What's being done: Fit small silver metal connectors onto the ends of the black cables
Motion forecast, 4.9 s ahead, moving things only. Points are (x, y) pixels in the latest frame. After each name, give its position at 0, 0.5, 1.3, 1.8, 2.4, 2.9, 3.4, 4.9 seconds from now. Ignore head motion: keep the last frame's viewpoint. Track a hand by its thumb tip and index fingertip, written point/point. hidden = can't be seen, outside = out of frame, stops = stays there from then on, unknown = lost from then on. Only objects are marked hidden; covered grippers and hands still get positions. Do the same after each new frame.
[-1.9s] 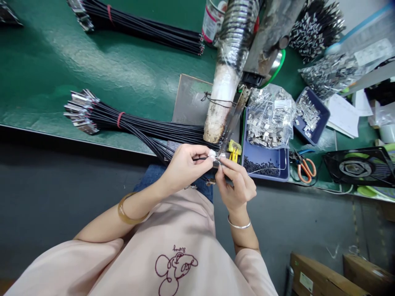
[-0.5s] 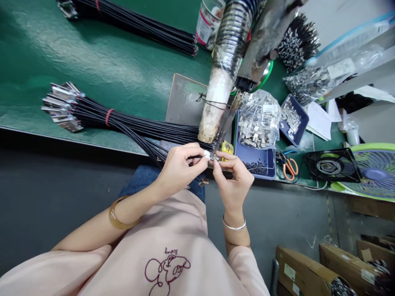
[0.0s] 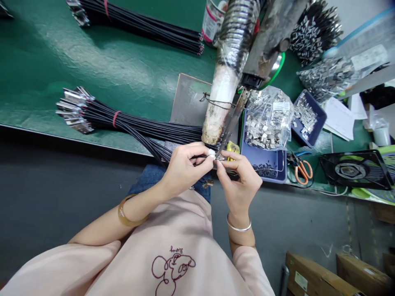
black cable: (199, 157) (199, 161) (198, 160) (197, 160) (198, 159) (200, 161) (198, 162) (191, 167)
small silver connector: (219, 158) (218, 162) (220, 159) (218, 159) (218, 160) (218, 160) (218, 163) (212, 169)
thin silver solder wire: (264, 169) (265, 171) (270, 177) (264, 169) (264, 168) (267, 167) (263, 167) (260, 175)
left hand: (210, 157)/(209, 166) (208, 163)/(209, 171) (209, 162)/(206, 171) (209, 159)/(209, 169) (211, 158)/(210, 167) (210, 159)/(212, 167) (210, 163)/(207, 172) (204, 167)/(202, 172)
right hand: (219, 163)/(218, 166) (219, 166)/(219, 170) (256, 175)/(263, 168) (222, 166)/(221, 168) (222, 165)/(221, 167) (222, 165)/(220, 167) (220, 171)/(218, 171) (226, 172)/(220, 173)

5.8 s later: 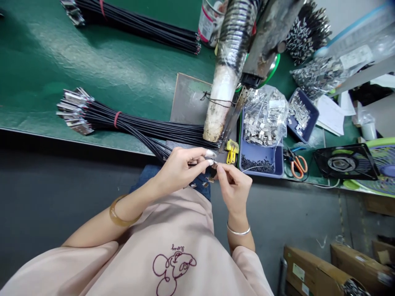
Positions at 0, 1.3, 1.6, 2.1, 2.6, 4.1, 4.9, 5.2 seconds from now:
black cable: (195, 163) (200, 157) (200, 157) (198, 171) (198, 165) (199, 160) (198, 162) (198, 163)
thin silver solder wire: (256, 168) (259, 162) (259, 162) (275, 166) hidden hidden (260, 164) (261, 165)
left hand: (210, 162)/(210, 166) (215, 156)/(213, 163) (215, 157)/(212, 165) (209, 172)/(213, 168) (215, 168)/(210, 177) (211, 164)/(211, 167) (209, 164)/(205, 167) (208, 165)/(205, 168)
right hand: (221, 168)/(215, 166) (220, 161)/(221, 162) (219, 163)/(220, 163) (263, 174)/(261, 173) (245, 157)/(247, 159) (250, 153)/(251, 156) (222, 165)/(221, 163) (220, 167)/(218, 164)

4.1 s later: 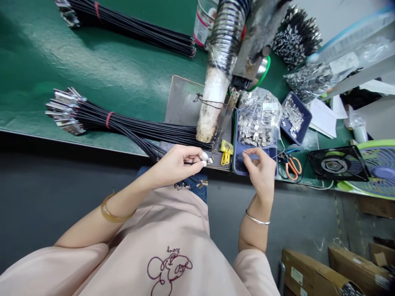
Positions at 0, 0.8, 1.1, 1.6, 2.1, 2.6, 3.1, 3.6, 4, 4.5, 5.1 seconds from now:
left hand: (204, 165)/(204, 168) (202, 165)/(198, 168) (201, 166)/(198, 169) (205, 168)/(199, 170) (204, 169)/(200, 172) (204, 166)/(199, 175) (204, 160)/(200, 167) (205, 157)/(202, 165) (205, 160)/(202, 168) (195, 166)/(197, 168) (192, 149)/(195, 150)
right hand: (244, 154)/(245, 157) (215, 166)/(214, 164) (213, 168)/(211, 164) (212, 169)/(209, 168) (211, 168)/(208, 163) (219, 169)/(216, 164) (221, 166)/(222, 166) (216, 161)/(216, 161) (216, 165)/(217, 167) (250, 168)/(253, 168) (245, 151)/(248, 155)

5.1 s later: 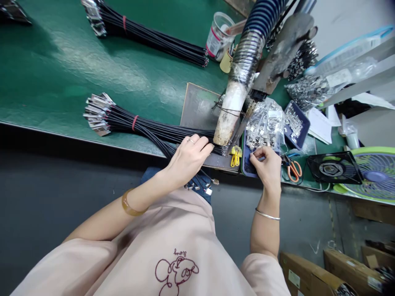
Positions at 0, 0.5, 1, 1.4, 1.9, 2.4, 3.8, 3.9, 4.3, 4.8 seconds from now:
black cable: hidden (217, 163) (208, 162) (208, 165) (207, 163) (206, 161) stops
small silver connector: (252, 155) (246, 172) (230, 163) (232, 163) (227, 163) (233, 162) (225, 160) stops
left hand: (207, 151)/(208, 152) (216, 160)/(218, 162) (219, 162)/(219, 166) (218, 166)/(218, 172) (217, 164)/(215, 169) (217, 164)/(218, 168) (220, 159)/(219, 165) (221, 159)/(220, 164) (220, 159)/(220, 163) (220, 162)/(220, 168)
right hand: (252, 154)/(255, 158) (248, 171)/(253, 176) (233, 170)/(233, 169) (236, 168)/(236, 168) (232, 171)/(233, 169) (236, 169)/(238, 169) (225, 167)/(226, 171) (226, 167)/(226, 171) (226, 166)/(225, 170) (229, 167)/(230, 167)

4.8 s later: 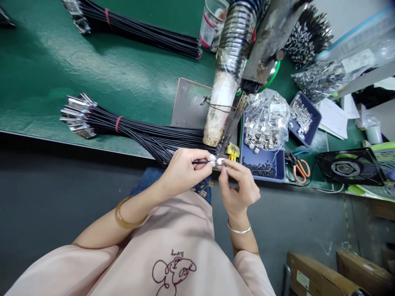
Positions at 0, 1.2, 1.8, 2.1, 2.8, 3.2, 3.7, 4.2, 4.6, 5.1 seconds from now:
black cable: (200, 163) (200, 159) (199, 160) (199, 160) (198, 170) (193, 172) (195, 166) stops
small silver connector: (220, 162) (220, 160) (218, 161) (219, 160) (216, 164) (215, 179) (216, 166) (217, 163) (216, 163) (215, 167)
left hand: (212, 164)/(212, 170) (211, 161)/(212, 167) (211, 162)/(213, 165) (212, 160)/(215, 163) (206, 168)/(206, 176) (206, 176)/(205, 181) (206, 168)/(203, 173) stops
right hand: (222, 169)/(221, 170) (222, 168)/(221, 171) (221, 166)/(219, 168) (220, 166)/(219, 169) (213, 170)/(214, 172) (250, 160)/(249, 163) (253, 157)/(254, 162) (221, 165)/(216, 169) (219, 164)/(215, 172) (221, 165)/(220, 167)

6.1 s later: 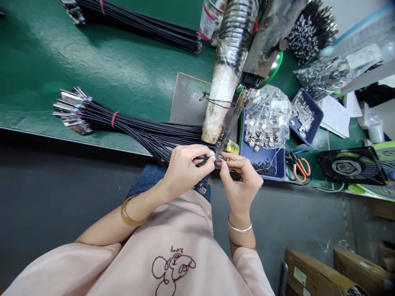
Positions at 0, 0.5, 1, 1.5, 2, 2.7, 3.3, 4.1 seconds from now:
black cable: hidden hidden hidden (205, 159) (197, 165) (197, 162) (196, 160) (198, 155)
small silver connector: hidden hidden hidden (254, 154) (223, 163) (219, 164) (220, 161) (218, 158)
thin silver solder wire: (265, 168) (264, 169) (263, 157) (264, 160) (264, 164) (262, 170) stops
left hand: (210, 158)/(212, 164) (209, 161)/(208, 167) (202, 161)/(202, 165) (206, 158)/(207, 163) (208, 167)/(208, 170) (209, 165)/(208, 170) (210, 165)/(211, 168) (211, 158)/(210, 164)
right hand: (223, 164)/(222, 166) (222, 167)/(220, 170) (264, 159)/(266, 161) (255, 154)/(257, 159) (227, 170)/(227, 168) (226, 172)/(228, 172) (223, 170)/(224, 172) (220, 165)/(218, 170)

